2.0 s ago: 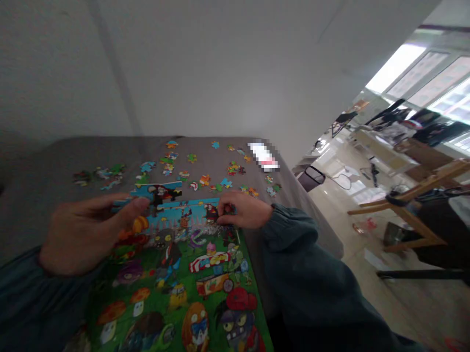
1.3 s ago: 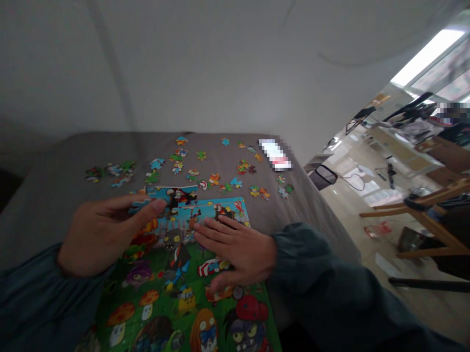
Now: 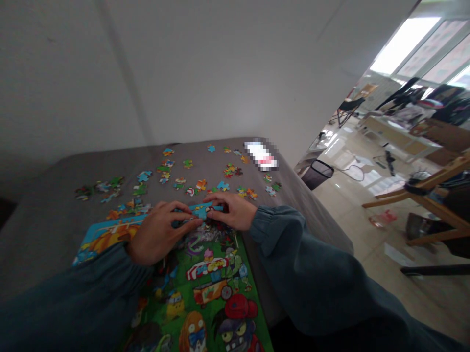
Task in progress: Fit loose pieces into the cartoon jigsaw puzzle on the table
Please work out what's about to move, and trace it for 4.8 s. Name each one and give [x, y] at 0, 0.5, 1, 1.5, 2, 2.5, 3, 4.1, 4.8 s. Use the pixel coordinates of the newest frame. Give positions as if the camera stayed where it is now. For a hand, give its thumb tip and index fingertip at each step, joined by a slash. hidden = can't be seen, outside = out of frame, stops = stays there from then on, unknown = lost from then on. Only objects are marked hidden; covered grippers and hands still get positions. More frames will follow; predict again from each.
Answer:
joined section of blue and dark puzzle pieces: [198, 212] [203, 215] [206, 217] [214, 218] stops
light blue puzzle piece: hidden [194, 219] [197, 225] [223, 202] [221, 197] [223, 203] [223, 212] [225, 210] [223, 202]
left hand: [202, 222]/[196, 225] [187, 217]/[188, 217] [196, 224]/[200, 207] [206, 254]/[214, 225] [212, 254]/[215, 221] [212, 249]/[215, 219] [211, 248]/[215, 219] [211, 247]/[216, 218] [206, 246]/[211, 216]
right hand: [207, 215]/[201, 204] [205, 216]/[198, 208] [196, 221]/[191, 213] [221, 200]/[218, 199] [224, 196]/[221, 195] [222, 204]/[222, 204] [225, 214]/[224, 214] [234, 217]/[230, 219] [220, 205]/[216, 195]

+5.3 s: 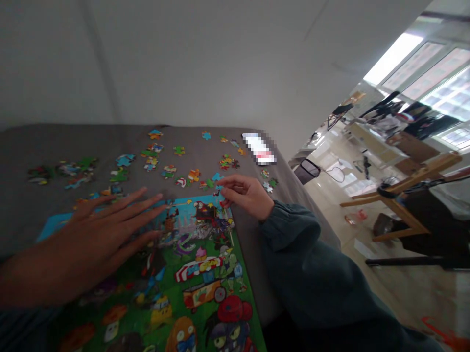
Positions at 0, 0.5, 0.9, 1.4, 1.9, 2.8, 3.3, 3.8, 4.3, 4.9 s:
light blue puzzle piece: [218, 190] [170, 205] [184, 208] stops
small gray multicolored puzzle piece: [234, 144] [234, 144] [234, 144] [234, 144] [234, 144] [234, 144] [234, 144] [234, 144] [234, 144] [224, 151]
right hand: [219, 193]/[216, 187] [175, 207]/[169, 202] [187, 188]/[183, 185] [189, 215]/[186, 211] [184, 227]/[181, 223] [224, 173]/[217, 162] [219, 180]/[218, 170] [248, 151]/[246, 143] [241, 147]/[239, 143] [227, 154]/[223, 150]

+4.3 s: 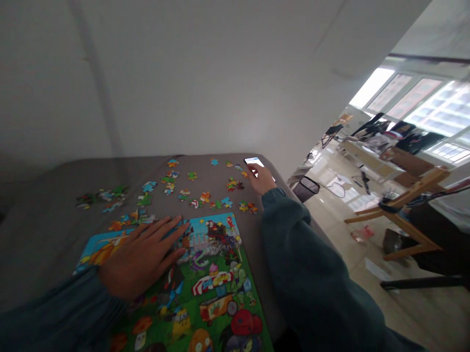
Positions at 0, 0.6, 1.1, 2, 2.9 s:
small gray multicolored puzzle piece: [239, 167] [231, 175] [226, 223] [219, 229] [217, 232]
left hand: [184, 246]/[188, 228] [185, 247]/[190, 228] [165, 221]/[169, 212] [165, 229]/[173, 218] [125, 206]/[128, 198]
right hand: [245, 171]/[243, 167] [234, 178]/[230, 174] [231, 229]/[221, 224] [228, 232]/[218, 232] [219, 239]/[212, 215]

